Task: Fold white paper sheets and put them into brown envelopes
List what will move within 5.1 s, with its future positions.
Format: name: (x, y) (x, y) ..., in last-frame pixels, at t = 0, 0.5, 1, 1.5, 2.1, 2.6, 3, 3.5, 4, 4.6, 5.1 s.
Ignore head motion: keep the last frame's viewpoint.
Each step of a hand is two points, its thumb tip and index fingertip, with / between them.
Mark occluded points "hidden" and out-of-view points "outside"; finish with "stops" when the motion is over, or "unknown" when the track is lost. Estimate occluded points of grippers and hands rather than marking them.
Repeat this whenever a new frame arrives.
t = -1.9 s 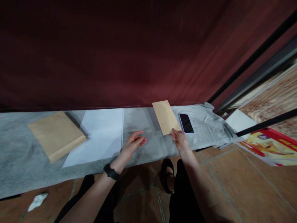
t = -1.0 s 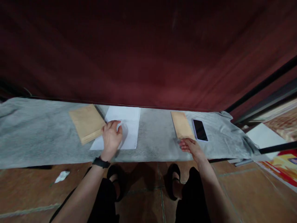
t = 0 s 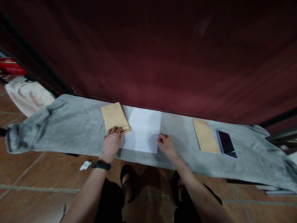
white paper sheet: (143, 130) (143, 130) (143, 130) (142, 129) (143, 129) (159, 136) (176, 140) (183, 138) (190, 139) (179, 144) (178, 143)
left hand: (120, 135)/(123, 131) (119, 137)/(123, 130) (118, 136)/(121, 129) (153, 155)/(151, 136) (148, 145)/(148, 146) (173, 164)/(171, 164) (160, 136)/(157, 132) (174, 139)/(171, 136) (171, 133)/(170, 132) (162, 141)/(172, 138) (163, 134)/(169, 127)
right hand: (159, 142)/(156, 138) (159, 139)/(157, 141) (158, 139)/(157, 139) (159, 136)/(157, 133) (159, 135)/(158, 135) (173, 131)/(171, 134) (189, 139)/(189, 137) (196, 138)/(196, 134) (210, 134)/(207, 132) (199, 149)/(190, 143) (178, 145)/(178, 135)

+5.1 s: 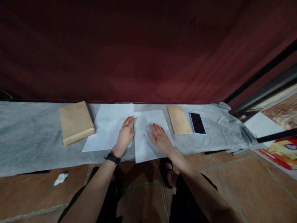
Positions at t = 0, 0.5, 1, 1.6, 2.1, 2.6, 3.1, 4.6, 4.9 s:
left hand: (134, 128)/(139, 119) (154, 125)/(150, 118) (146, 127)/(142, 119) (150, 142)/(147, 131) (142, 144)/(144, 133) (155, 159)/(156, 143) (143, 150)/(156, 142) (145, 153)/(149, 144) (141, 151)/(146, 145)
right hand: (151, 135)/(150, 126) (149, 128)/(149, 119) (155, 124)/(159, 118) (154, 136)/(156, 126) (162, 137)/(164, 128) (151, 147)/(151, 135) (163, 139)/(163, 130) (168, 153)/(161, 140) (172, 150)/(162, 141)

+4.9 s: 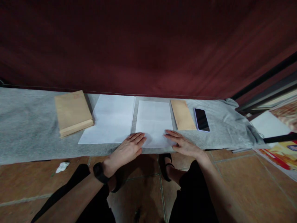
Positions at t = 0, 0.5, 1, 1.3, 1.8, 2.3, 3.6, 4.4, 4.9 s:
left hand: (141, 146)/(146, 140) (141, 145)/(143, 142) (138, 134)/(137, 138) (136, 132)/(135, 136) (137, 126)/(135, 130) (137, 125)/(135, 126) (134, 122)/(135, 117) (136, 125)/(138, 120) (135, 125)/(138, 121)
right hand: (173, 146)/(164, 137) (172, 136)/(171, 139) unknown

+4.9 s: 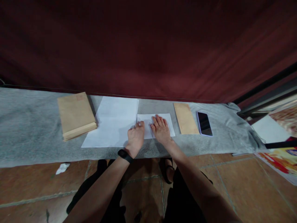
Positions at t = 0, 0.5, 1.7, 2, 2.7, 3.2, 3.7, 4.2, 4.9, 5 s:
left hand: (139, 128)/(141, 124) (162, 127)/(158, 118) (155, 127)/(152, 118) (157, 130)/(155, 122) (157, 133)/(157, 123) (154, 129)/(152, 120) (150, 127)/(147, 118) (154, 143)/(157, 130) (151, 147)/(144, 136) (152, 147)/(145, 136)
right hand: (152, 126)/(153, 118) (156, 128)/(155, 118) (160, 120)/(159, 114) (159, 117)/(158, 113) (154, 123)/(153, 117) (157, 126)/(160, 117) (164, 128)/(168, 120) (152, 141)/(154, 129) (170, 148)/(174, 138) (171, 147)/(175, 138)

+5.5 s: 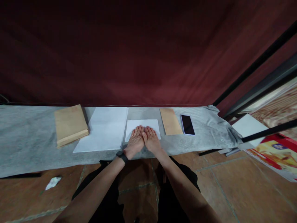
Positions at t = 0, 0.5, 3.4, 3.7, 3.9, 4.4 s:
left hand: (143, 137)/(144, 129) (137, 129)/(133, 123) (141, 129)/(138, 122) (142, 129)/(140, 122) (144, 130)/(143, 123) (140, 128)/(137, 121)
right hand: (143, 134)/(144, 128) (151, 130)/(156, 125) unknown

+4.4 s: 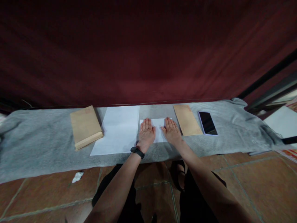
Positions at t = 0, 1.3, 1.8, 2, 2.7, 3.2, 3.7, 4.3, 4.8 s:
left hand: (154, 128)/(150, 120) (155, 139)/(152, 129) (157, 132)/(157, 123) (156, 130)/(155, 122) (151, 130)/(146, 122) (158, 145)/(159, 133) (155, 143)/(149, 132) (158, 137)/(158, 126) (152, 129)/(149, 121)
right hand: (163, 127)/(166, 120) (164, 137)/(168, 127) (157, 129)/(158, 123) (158, 129)/(159, 122) (164, 130)/(168, 121) (158, 142)/(157, 132) (162, 141)/(167, 129) (156, 133)/(157, 125) (160, 126)/(163, 120)

